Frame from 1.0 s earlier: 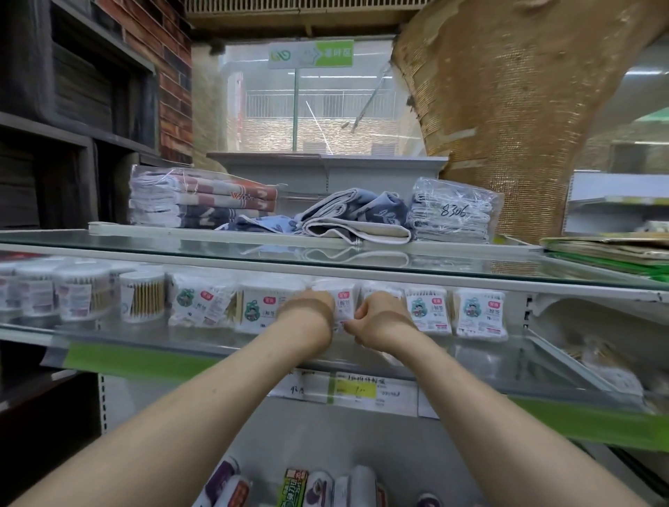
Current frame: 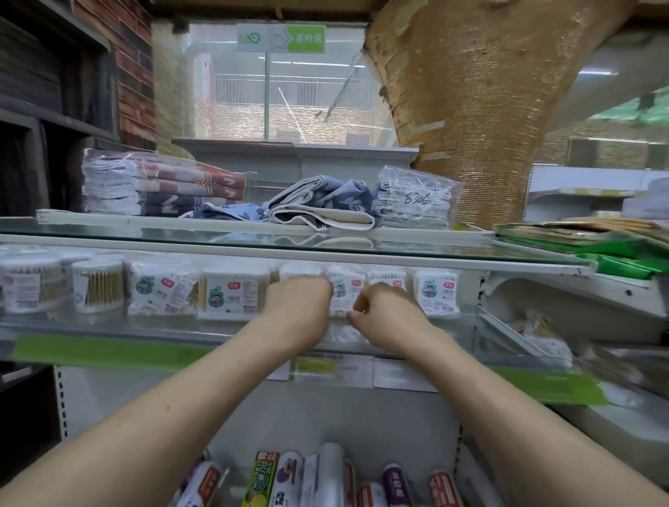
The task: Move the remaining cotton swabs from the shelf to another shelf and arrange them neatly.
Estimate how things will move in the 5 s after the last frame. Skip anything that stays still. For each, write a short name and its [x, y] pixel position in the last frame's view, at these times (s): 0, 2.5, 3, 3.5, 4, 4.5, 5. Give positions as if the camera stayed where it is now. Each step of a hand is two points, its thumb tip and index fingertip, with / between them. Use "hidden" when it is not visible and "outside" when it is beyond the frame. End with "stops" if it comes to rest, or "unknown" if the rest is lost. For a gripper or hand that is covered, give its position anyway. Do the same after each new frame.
left hand: [316, 299]/[324, 298] [583, 339]/[551, 343] [638, 376]/[594, 376] [627, 368]/[577, 368] outside/[646, 354] outside outside
right hand: [351, 309]/[358, 311] [601, 372]/[578, 355] [632, 384]/[626, 391] outside outside outside outside

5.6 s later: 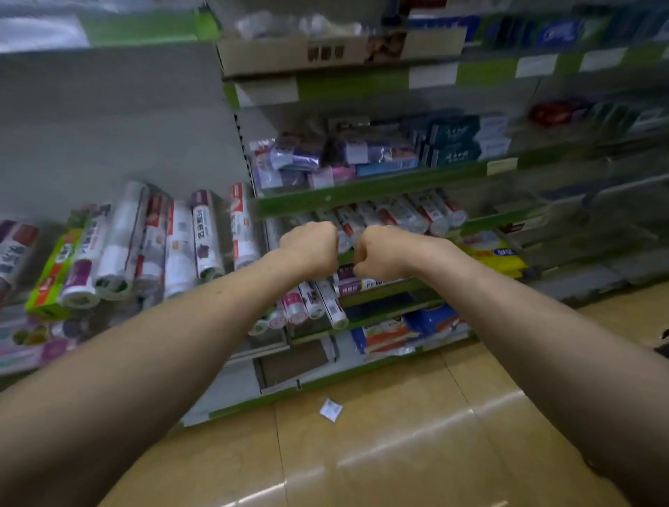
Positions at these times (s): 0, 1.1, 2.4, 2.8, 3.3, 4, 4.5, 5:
small cotton swab packet: [330, 410] [330, 410] [325, 409] [325, 408] [329, 419] [320, 340] [285, 154] outside
left hand: [323, 256]/[327, 257] [318, 390]/[320, 389] [312, 417]/[313, 414] [313, 414]/[314, 412] [314, 427]/[314, 419] [287, 362]/[291, 351] [212, 203]/[220, 194] outside
right hand: [362, 265]/[371, 272] [342, 390]/[342, 388] [330, 415]/[332, 400] [330, 413]/[332, 398] [335, 423]/[336, 412] [338, 339]/[331, 323] [290, 163]/[306, 146] outside

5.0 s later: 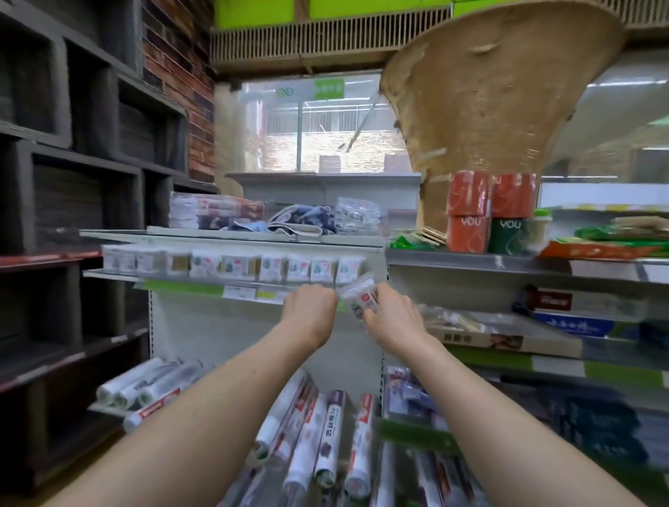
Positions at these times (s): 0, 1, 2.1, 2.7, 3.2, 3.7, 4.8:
small cotton swab packet: [361, 296] [301, 271] [297, 268] stops
left hand: [310, 307]/[321, 307] [256, 266]/[267, 267] [293, 277]/[285, 274] [289, 275]/[288, 269] [286, 274]/[284, 270] [286, 276]/[283, 266] [329, 274]/[331, 277]
right hand: [372, 305]/[374, 302] [301, 267]/[309, 273] [303, 274]/[300, 272] [303, 267]/[301, 273] [295, 267]/[300, 256] [290, 278]/[283, 278] [337, 280]/[340, 289]

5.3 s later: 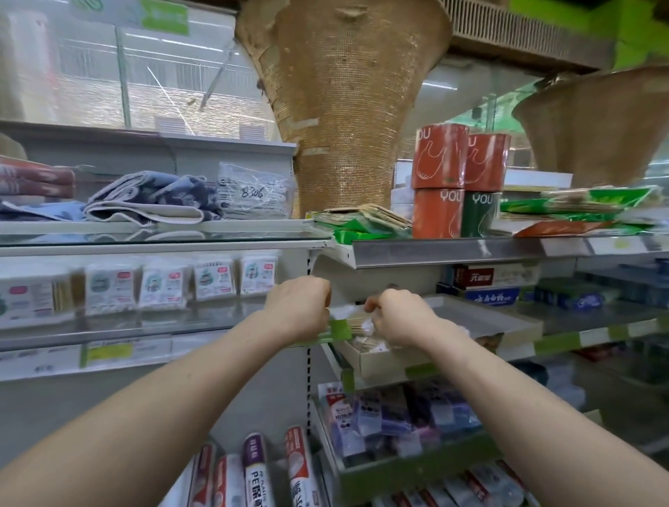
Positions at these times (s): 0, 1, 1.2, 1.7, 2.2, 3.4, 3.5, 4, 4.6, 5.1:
small cotton swab packet: hidden [368, 312] [347, 319] [271, 313] [252, 297] [263, 297] [268, 296] [277, 280] [236, 277] [215, 280]
left hand: [323, 300]/[325, 297] [302, 300]/[306, 300] [312, 318]/[320, 300] [254, 300]/[259, 292] [237, 302]/[230, 299] [253, 307]/[243, 269] [260, 309]/[244, 280] [269, 313]/[266, 300] [221, 301]/[211, 298] [201, 292]/[195, 294]
right hand: [382, 312]/[364, 306] [368, 303]/[382, 292] [355, 301]/[357, 289] [273, 294]/[276, 293] [261, 305]/[278, 284] [278, 310]/[270, 295] [284, 311]/[274, 302] [294, 300]/[295, 308] [248, 283]/[260, 294] [232, 286]/[237, 294]

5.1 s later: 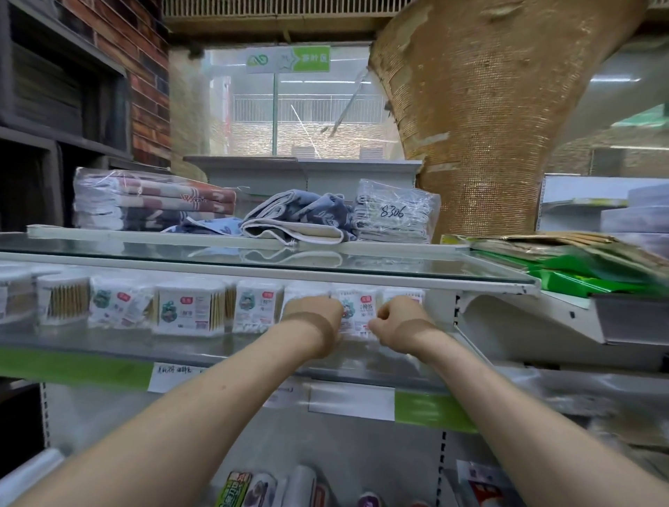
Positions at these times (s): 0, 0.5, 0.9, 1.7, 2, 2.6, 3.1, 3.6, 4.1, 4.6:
left hand: [339, 324]/[332, 325] [345, 324]/[334, 322] [349, 324]/[342, 322] [343, 323]/[340, 319] [353, 323]/[343, 323] [523, 390]/[513, 389] [629, 419]/[621, 419] [642, 418]/[637, 417] [639, 419]/[629, 414] [633, 416]/[614, 419]
right hand: [372, 322]/[380, 334] [365, 321]/[372, 336] [357, 318]/[373, 302] [345, 330]/[343, 332] [366, 325]/[374, 342] [545, 389]/[575, 430] outside outside outside outside

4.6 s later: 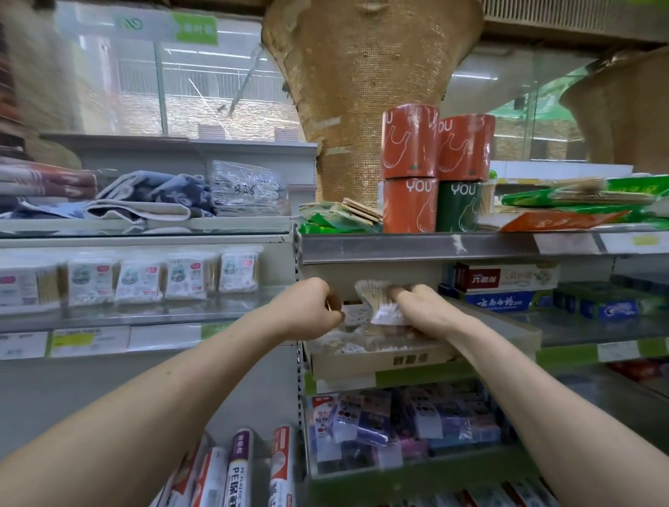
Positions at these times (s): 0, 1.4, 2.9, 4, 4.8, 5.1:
small cotton swab packet: [380, 302] [208, 293] [233, 282] [247, 276] [245, 278] [245, 271]
left hand: [342, 311]/[338, 316] [194, 281]/[204, 283] [209, 276]/[217, 275] [213, 285]/[205, 284] [211, 283]/[211, 281] [214, 284]/[213, 281]
right hand: [393, 288]/[393, 307] [208, 294]/[201, 275] [227, 286]/[230, 280] [246, 289]/[251, 282] [244, 271]/[251, 259] [232, 282]/[221, 287]

